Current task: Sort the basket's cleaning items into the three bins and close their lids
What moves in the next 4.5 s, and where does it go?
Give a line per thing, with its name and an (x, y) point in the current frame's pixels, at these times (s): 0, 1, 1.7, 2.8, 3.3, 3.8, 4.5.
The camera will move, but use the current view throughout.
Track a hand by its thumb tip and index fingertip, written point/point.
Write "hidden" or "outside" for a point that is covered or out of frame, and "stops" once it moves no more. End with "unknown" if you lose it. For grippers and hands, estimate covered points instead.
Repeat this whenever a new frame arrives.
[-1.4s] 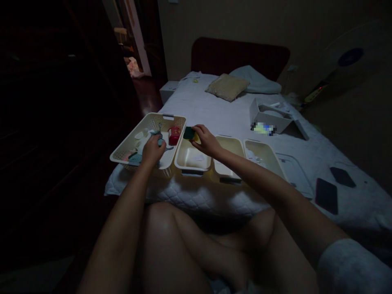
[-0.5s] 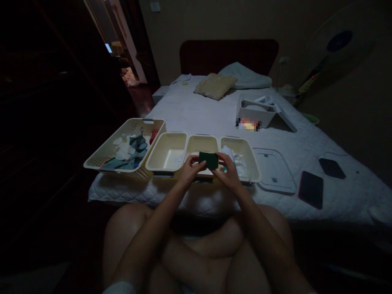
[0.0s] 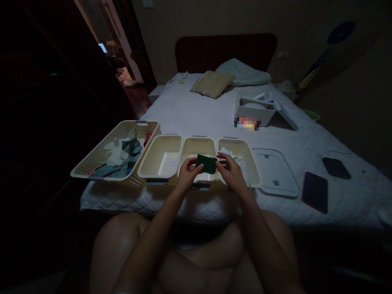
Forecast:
green and yellow sponge: (206, 164) (209, 162) (209, 171) (215, 164) (209, 164) (206, 167) (206, 168)
left hand: (203, 164)/(198, 160) (206, 171)/(202, 165) (203, 174)/(205, 168) (207, 173)/(204, 167) (205, 173)/(202, 166) (199, 172)/(199, 165) (201, 171)/(194, 161)
right hand: (216, 162)/(216, 153) (212, 169)/(218, 161) (214, 170)/(218, 158) (218, 169)/(227, 159) (210, 172)/(215, 165) (215, 169)/(217, 160) (212, 173)/(217, 169)

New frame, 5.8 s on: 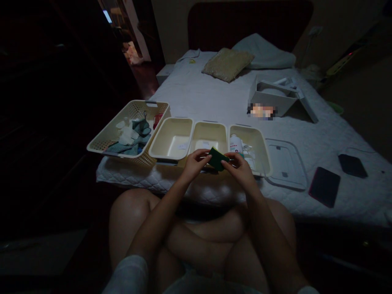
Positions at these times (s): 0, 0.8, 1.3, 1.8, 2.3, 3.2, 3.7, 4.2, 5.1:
green and yellow sponge: (217, 159) (262, 141) (262, 128) (253, 137) (247, 144) (249, 146) (255, 147) stops
left hand: (213, 156)/(211, 152) (246, 152)/(247, 149) (244, 155)/(241, 155) stops
right hand: (222, 161)/(224, 157) (270, 143)/(276, 143) (270, 127)/(277, 128) (261, 136)/(268, 137) (252, 146)/(255, 149) (260, 156)/(253, 153) (260, 169)/(254, 170) (256, 170)/(255, 171) (251, 171)/(250, 173)

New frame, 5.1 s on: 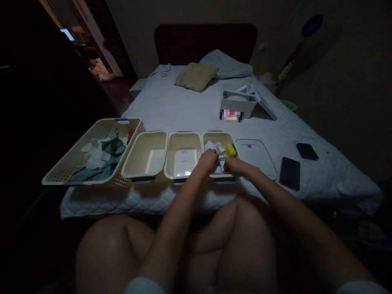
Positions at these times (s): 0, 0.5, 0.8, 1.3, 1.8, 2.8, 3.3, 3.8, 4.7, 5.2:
teal cloth: (100, 167) (100, 167) (100, 167) (100, 167) (100, 167) (98, 168) (96, 174) (100, 174) stops
left hand: (218, 160)/(217, 160) (218, 159)/(217, 159) (217, 158)/(217, 158) (205, 156)/(205, 153) (140, 164)/(141, 160) (85, 166)/(85, 160) stops
right hand: (227, 173)/(227, 175) (227, 173)/(226, 174) (228, 162)/(225, 161) (217, 155)/(216, 149) (159, 163)/(160, 155) (98, 166)/(102, 161) (88, 161)/(95, 153) (91, 160)/(101, 157) (92, 163)/(95, 163) (98, 162)/(99, 158)

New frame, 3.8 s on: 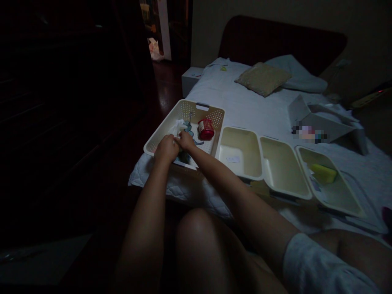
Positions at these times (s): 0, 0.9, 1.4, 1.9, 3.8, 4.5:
thin white cloth: (179, 131) (179, 132) (179, 133) (189, 137) (284, 170) (290, 170)
teal cloth: (183, 154) (181, 156) (182, 156) (180, 156) (184, 144) (184, 144)
right hand: (174, 137)/(179, 136) (177, 141)/(177, 141) (183, 142)/(181, 138) (200, 132)/(197, 132) (297, 176)/(290, 175) (304, 177)/(296, 175)

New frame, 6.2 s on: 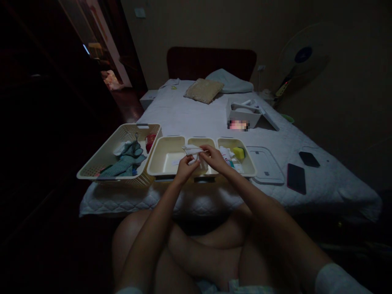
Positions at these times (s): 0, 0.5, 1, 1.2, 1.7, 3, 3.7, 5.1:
left hand: (201, 161)/(199, 157) (205, 165)/(200, 166) (201, 161)/(193, 150) (200, 162)/(192, 148) (196, 159)/(195, 154) (192, 157)/(191, 155) (194, 159)/(191, 154) (198, 159)/(199, 158)
right hand: (201, 154)/(199, 148) (203, 151)/(197, 149) (206, 147)/(203, 145) (204, 150)/(201, 148) (204, 151)/(202, 151) (204, 157)/(205, 157) (204, 159)/(203, 159) (205, 150)/(207, 150)

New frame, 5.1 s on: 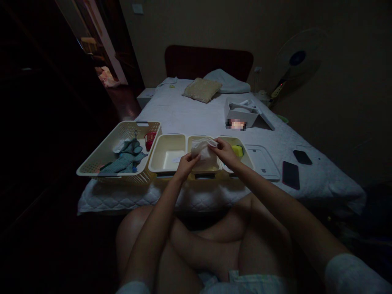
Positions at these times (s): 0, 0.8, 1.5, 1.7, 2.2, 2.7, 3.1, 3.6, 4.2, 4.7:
left hand: (201, 156)/(200, 154) (197, 153)/(198, 152) (202, 157)/(201, 156) (200, 159)/(201, 158) (193, 160)/(199, 163) (191, 156)/(198, 156) (189, 161)/(193, 163) (190, 163)/(197, 164) (196, 159)/(202, 159) (192, 154)/(197, 146)
right hand: (207, 146)/(209, 146) (206, 159)/(206, 160) (213, 156)/(210, 155) (215, 158)/(210, 160) (214, 154)/(210, 159) (216, 153)/(210, 156) (219, 155)/(214, 159) (217, 156)/(212, 158) (215, 153)/(208, 153) (212, 151)/(209, 149)

